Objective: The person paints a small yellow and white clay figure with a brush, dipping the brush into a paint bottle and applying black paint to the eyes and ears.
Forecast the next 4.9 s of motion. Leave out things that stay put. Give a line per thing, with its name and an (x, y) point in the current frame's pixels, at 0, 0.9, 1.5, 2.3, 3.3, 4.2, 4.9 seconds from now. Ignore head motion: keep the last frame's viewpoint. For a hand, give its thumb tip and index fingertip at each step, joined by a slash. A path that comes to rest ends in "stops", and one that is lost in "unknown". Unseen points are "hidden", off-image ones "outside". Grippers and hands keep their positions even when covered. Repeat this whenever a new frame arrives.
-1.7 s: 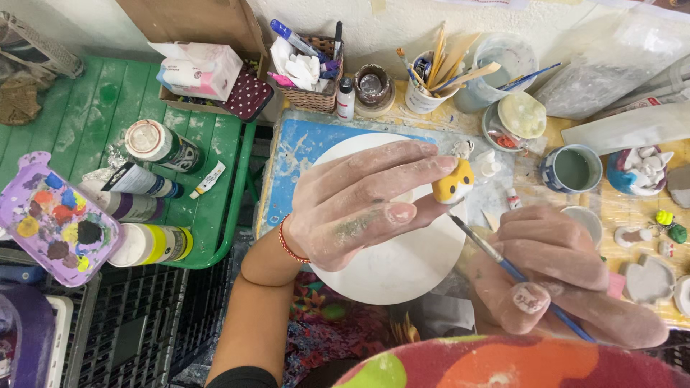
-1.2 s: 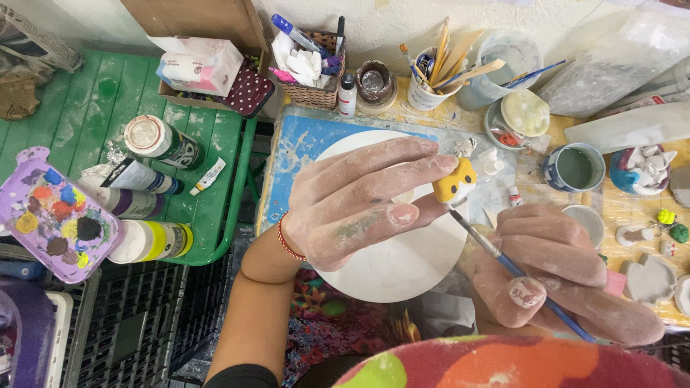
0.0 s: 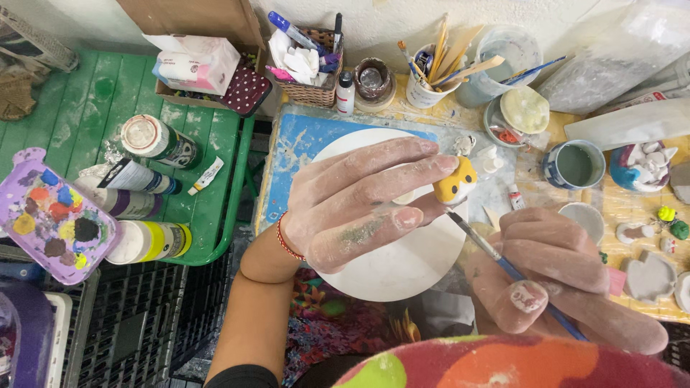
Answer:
small yellow and white clay cat figure: (456, 181) (460, 183) (461, 184) (462, 184) (462, 187) (449, 197) (441, 194)
blue-handled paintbrush: (513, 274) (525, 272) (527, 272) (561, 282) (568, 277) (565, 288) (501, 279)
left hand: (436, 201)/(438, 190) (436, 200)/(426, 200) (441, 204)/(431, 206) (444, 198)/(426, 208) (445, 202)/(428, 214) (434, 214)/(410, 160) (426, 207)/(375, 163)
right hand: (483, 253)/(579, 275) (496, 244)/(580, 278) (537, 260)/(584, 270) (556, 263)/(589, 265) (586, 266)/(595, 255) (589, 297)/(587, 258) (512, 273)/(540, 273)

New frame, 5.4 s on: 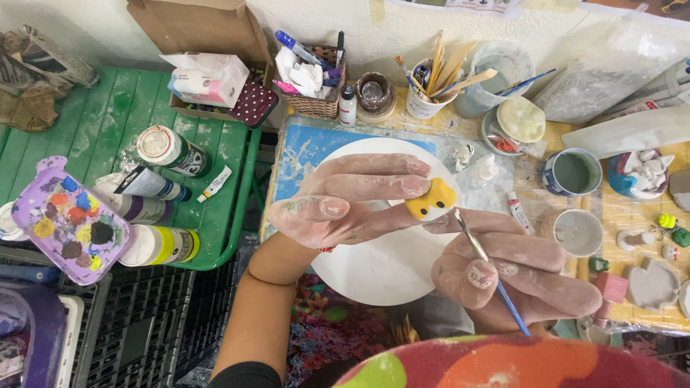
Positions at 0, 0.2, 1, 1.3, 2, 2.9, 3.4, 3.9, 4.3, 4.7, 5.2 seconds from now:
small yellow and white clay cat figure: (431, 200) (432, 201) (439, 206) (440, 207) (440, 208) (439, 201) (422, 202) (410, 189) (410, 194) (411, 198) (410, 201)
blue-handled paintbrush: (491, 272) (487, 272) (503, 274) (500, 275) (494, 279) (483, 282) (506, 278) (472, 270) (472, 272) (477, 273) (479, 271)
left hand: (357, 201)/(406, 182) (425, 231)/(354, 199) (421, 218)/(375, 210) (420, 215)/(393, 206) (421, 217)/(390, 206) (429, 224)/(375, 201) (407, 207)/(341, 154) (394, 201)/(328, 122) (394, 206)/(327, 125) (393, 210)/(330, 134) (393, 214)/(333, 138)
right hand: (494, 262)/(527, 271) (490, 258)/(523, 268) (498, 253)/(540, 264) (487, 257)/(533, 265) (481, 256)/(526, 264) (469, 266)/(518, 270) (504, 285)/(555, 266) (453, 267)/(482, 243) (425, 259)/(490, 263) (472, 270)/(505, 256) (477, 271)/(516, 263)

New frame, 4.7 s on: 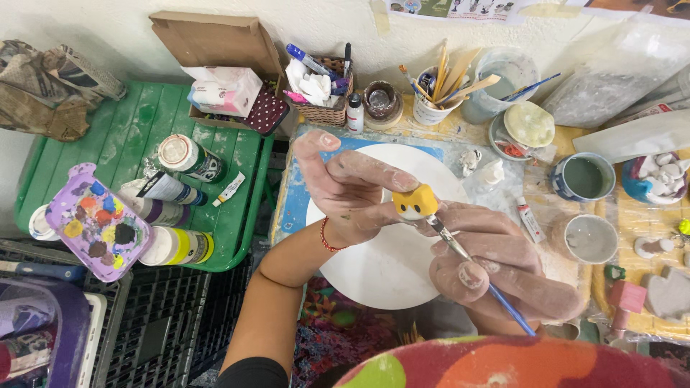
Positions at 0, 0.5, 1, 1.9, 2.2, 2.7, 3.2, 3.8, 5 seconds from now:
small yellow and white clay cat figure: (415, 204) (415, 206) (414, 206) (415, 207) (416, 209) (413, 207) (413, 205) (416, 191) (434, 203)
blue-handled paintbrush: (480, 275) (482, 273) (481, 276) (480, 273) (483, 273) (472, 275) (472, 270) (554, 258) (531, 205)
left hand: (399, 216)/(337, 144) (398, 219)/(340, 148) (396, 221)/(338, 148) (401, 220)/(334, 157) (402, 223)/(335, 158) (398, 221)/(333, 156) (399, 221)/(333, 154) (400, 208)/(337, 131) (411, 214)/(357, 129)
right hand: (474, 271)/(508, 259) (479, 272)/(519, 265) (468, 269)/(511, 266) (473, 270)/(517, 267) (478, 274)/(516, 267) (442, 262)/(504, 269) (450, 262)/(508, 263) (531, 250)/(547, 226) (439, 213)/(511, 193)

